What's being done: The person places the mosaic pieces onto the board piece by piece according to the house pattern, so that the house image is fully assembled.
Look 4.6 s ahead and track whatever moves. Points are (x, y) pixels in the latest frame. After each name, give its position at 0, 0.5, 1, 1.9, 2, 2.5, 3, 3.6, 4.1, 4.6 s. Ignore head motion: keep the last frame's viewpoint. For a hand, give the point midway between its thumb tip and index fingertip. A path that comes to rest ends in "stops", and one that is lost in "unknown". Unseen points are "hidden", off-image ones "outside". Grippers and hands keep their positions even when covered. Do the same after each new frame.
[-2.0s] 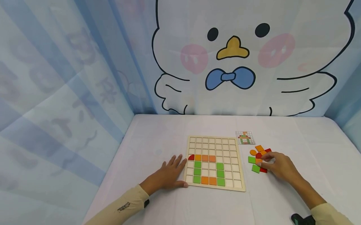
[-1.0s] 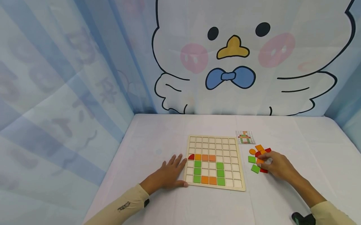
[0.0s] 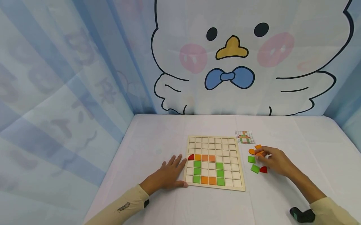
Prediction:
orange square tile: (259, 155) (245, 157) (231, 158) (220, 158) stops
right hand: (254, 155) (242, 156) (230, 158) (221, 158) (220, 158) (220, 158) (220, 158) (247, 148) (268, 150) (268, 151)

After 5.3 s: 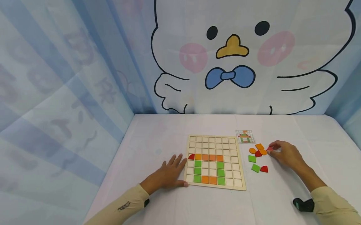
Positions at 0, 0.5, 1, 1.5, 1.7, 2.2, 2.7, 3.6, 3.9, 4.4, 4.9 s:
red quarter-circle tile: (270, 149) (269, 148) (263, 147) (242, 151) (235, 153) (227, 157) stops
right hand: (268, 150) (266, 149) (260, 147) (240, 151) (234, 153) (226, 157) (227, 158) (227, 159) (227, 159) (228, 159) (243, 149)

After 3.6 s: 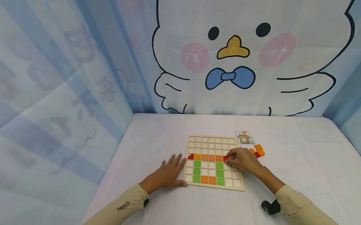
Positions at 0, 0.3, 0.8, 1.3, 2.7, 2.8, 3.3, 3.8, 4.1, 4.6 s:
right hand: (227, 159) (226, 159) (228, 159) (242, 150) (256, 154) (256, 154) (255, 155) (254, 155) (254, 155) (252, 153)

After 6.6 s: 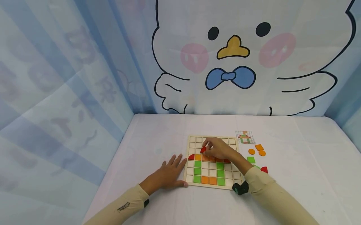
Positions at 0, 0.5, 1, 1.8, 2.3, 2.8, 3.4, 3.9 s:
right hand: (203, 150) (199, 151) (199, 151) (220, 145) (240, 148) (246, 157) (249, 159) (248, 159)

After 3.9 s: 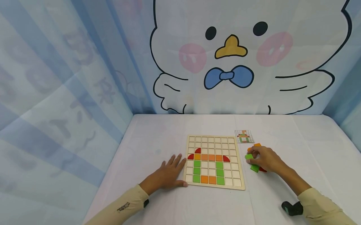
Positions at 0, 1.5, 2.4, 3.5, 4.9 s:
green square tile: (249, 156) (223, 151) (205, 150) stops
right hand: (247, 158) (223, 151) (206, 150) (208, 150) (250, 166)

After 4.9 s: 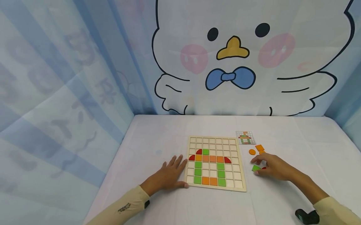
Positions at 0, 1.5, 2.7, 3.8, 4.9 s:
green square tile: (256, 168) (249, 161) (220, 154) (213, 152) (213, 152)
right hand: (252, 168) (246, 162) (221, 154) (213, 151) (250, 157)

